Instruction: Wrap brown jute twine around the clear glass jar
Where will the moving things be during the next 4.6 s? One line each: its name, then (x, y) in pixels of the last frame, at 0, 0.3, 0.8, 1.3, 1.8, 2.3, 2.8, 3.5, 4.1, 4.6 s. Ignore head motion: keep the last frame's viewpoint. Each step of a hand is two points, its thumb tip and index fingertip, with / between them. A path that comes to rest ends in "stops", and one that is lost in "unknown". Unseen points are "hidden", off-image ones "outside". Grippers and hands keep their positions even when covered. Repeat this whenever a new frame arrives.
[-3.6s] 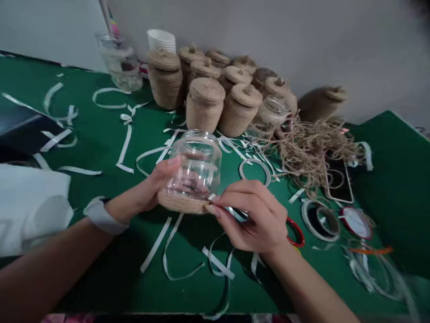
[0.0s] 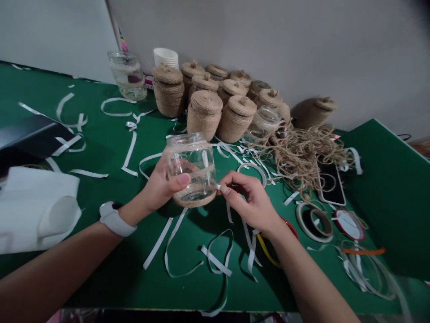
left hand: (191, 176)/(192, 162) (194, 180)/(195, 169) (193, 182)/(197, 170) (195, 183)/(199, 173) (194, 182)/(199, 170) (196, 183)/(199, 172) (185, 173)/(191, 154) (192, 163)/(193, 151) (205, 192)/(178, 133) (200, 191)/(169, 128)
right hand: (221, 191)/(222, 196) (218, 197)/(222, 200) (215, 197)/(221, 198) (213, 202)/(221, 199) (217, 198)/(221, 198) (212, 203)/(222, 199) (217, 188)/(219, 193) (215, 199)/(217, 199) (207, 200)/(209, 201) (204, 195)/(203, 199)

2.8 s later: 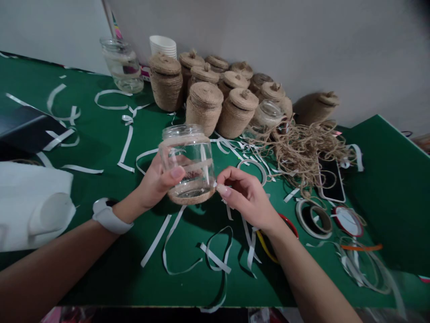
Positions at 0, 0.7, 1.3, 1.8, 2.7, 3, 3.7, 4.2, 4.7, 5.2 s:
left hand: (182, 169)/(189, 149) (190, 159)/(191, 146) (203, 189)/(175, 127) (198, 187)/(165, 121) (192, 190)/(176, 126) (188, 188)/(172, 125) (189, 189)/(175, 128) (191, 191)/(179, 130) (187, 189)/(177, 129) (190, 174)/(170, 121)
right hand: (216, 185)/(218, 190) (214, 195)/(216, 196) (205, 197)/(208, 198) (203, 191)/(201, 195) (199, 198)/(199, 200) (198, 197)/(198, 198) (195, 202)/(199, 200) (196, 199)/(198, 202) (199, 200)/(203, 202) (193, 200)/(194, 202)

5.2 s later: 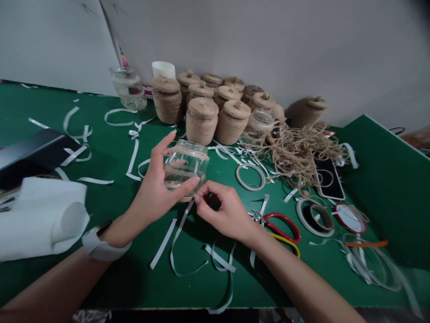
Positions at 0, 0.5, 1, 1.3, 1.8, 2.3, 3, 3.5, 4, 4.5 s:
clear glass jar with twine band: (186, 169) (179, 174) (196, 186) (192, 175) (190, 172) (196, 174) (194, 174) (197, 181) (197, 181) (195, 173)
left hand: (193, 179)/(174, 134) (169, 151)/(179, 143) (155, 148)/(204, 174) (201, 182)/(192, 158) (202, 184)/(183, 156) (206, 183)/(190, 156) (205, 181)/(188, 159) (197, 179)/(200, 162) (194, 181)/(202, 161) (200, 193)/(188, 141)
right hand: (197, 203)/(198, 204) (240, 180)/(250, 193) (197, 211)/(202, 165) (201, 184)/(211, 174) (207, 183)/(208, 187) (232, 179)/(231, 182) (225, 173)/(227, 180) (245, 158)/(240, 166) (213, 182)/(225, 177) (242, 212)/(239, 209)

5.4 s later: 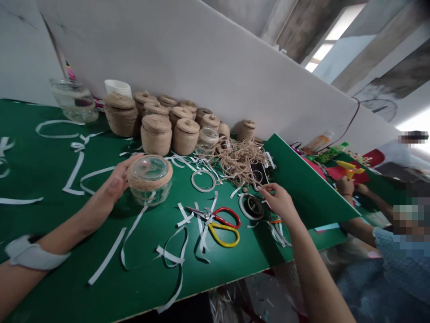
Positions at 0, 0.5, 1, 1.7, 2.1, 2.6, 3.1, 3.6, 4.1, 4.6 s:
clear glass jar with twine band: (150, 180) (149, 182) (149, 182) (149, 182) (149, 182) (149, 182) (149, 182) (149, 182) (150, 191) (148, 192)
strand of brown jute twine: (256, 186) (256, 181) (249, 173) (251, 131) (273, 119) (232, 138) (235, 153) (189, 150) (165, 188) (165, 185)
left hand: (121, 173)/(143, 156) (102, 167)/(122, 148) (100, 159)/(121, 153) (105, 156)/(125, 162) (107, 157)/(127, 163) (105, 157)/(126, 163) (108, 157)/(127, 164) (153, 203)/(133, 156) (159, 197)/(143, 160) (152, 192)/(145, 163)
right hand: (256, 186)/(262, 188) (259, 183)/(256, 198) (247, 177)/(256, 193) (256, 116)/(252, 124) (275, 98)/(271, 104) (234, 135)/(230, 134) (237, 151)/(239, 150) (191, 136)/(191, 145) (167, 184)/(170, 192) (161, 186)/(167, 192)

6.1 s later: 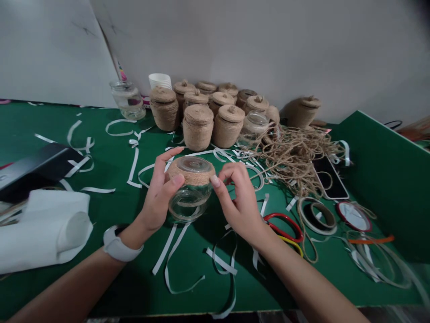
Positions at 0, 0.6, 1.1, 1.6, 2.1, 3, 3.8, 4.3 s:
clear glass jar with twine band: (190, 188) (200, 193) (200, 195) (201, 195) (199, 196) (204, 189) (203, 187) (204, 191)
strand of brown jute twine: (215, 179) (213, 184) (222, 182) (221, 183) (223, 186) (226, 178) (234, 173) (232, 171)
left hand: (182, 173)/(181, 149) (214, 214)/(213, 164) (204, 204)/(200, 168) (201, 204)/(199, 166) (212, 204)/(217, 177) (212, 219)/(194, 167) (194, 176)/(205, 174) (193, 176)/(210, 178)
right hand: (214, 179)/(217, 185) (208, 185)/(217, 191) (221, 182)/(231, 191) (219, 182)/(230, 192) (220, 187)/(228, 191) (225, 176)/(235, 185) (235, 171)/(240, 186) (234, 169)/(236, 182)

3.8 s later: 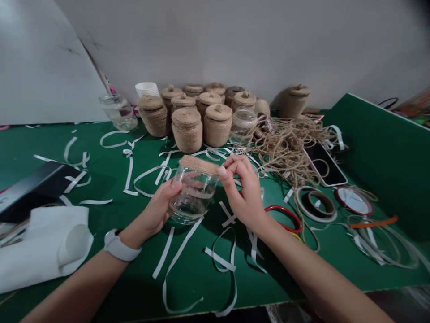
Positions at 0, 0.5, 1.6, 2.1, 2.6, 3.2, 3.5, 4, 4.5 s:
clear glass jar with twine band: (194, 189) (195, 193) (201, 189) (189, 179) (191, 187) (205, 181) (205, 193) (210, 181) (205, 194)
strand of brown jute twine: (221, 171) (220, 170) (225, 179) (218, 170) (222, 173) (224, 165) (223, 175) (224, 170) (226, 179)
left hand: (183, 179)/(197, 176) (182, 179)/(201, 179) (186, 188)/(201, 180) (174, 171)/(194, 172) (172, 175)/(204, 180) (191, 187)/(201, 174) (183, 191)/(209, 191) (203, 206)/(199, 173) (177, 182)/(211, 198)
right hand: (222, 170)/(229, 184) (221, 168)/(226, 181) (203, 205)/(206, 158) (225, 169)/(231, 183) (222, 170)/(229, 184) (224, 164)/(214, 155) (217, 179)/(216, 162) (213, 173)/(222, 152) (216, 184)/(213, 150)

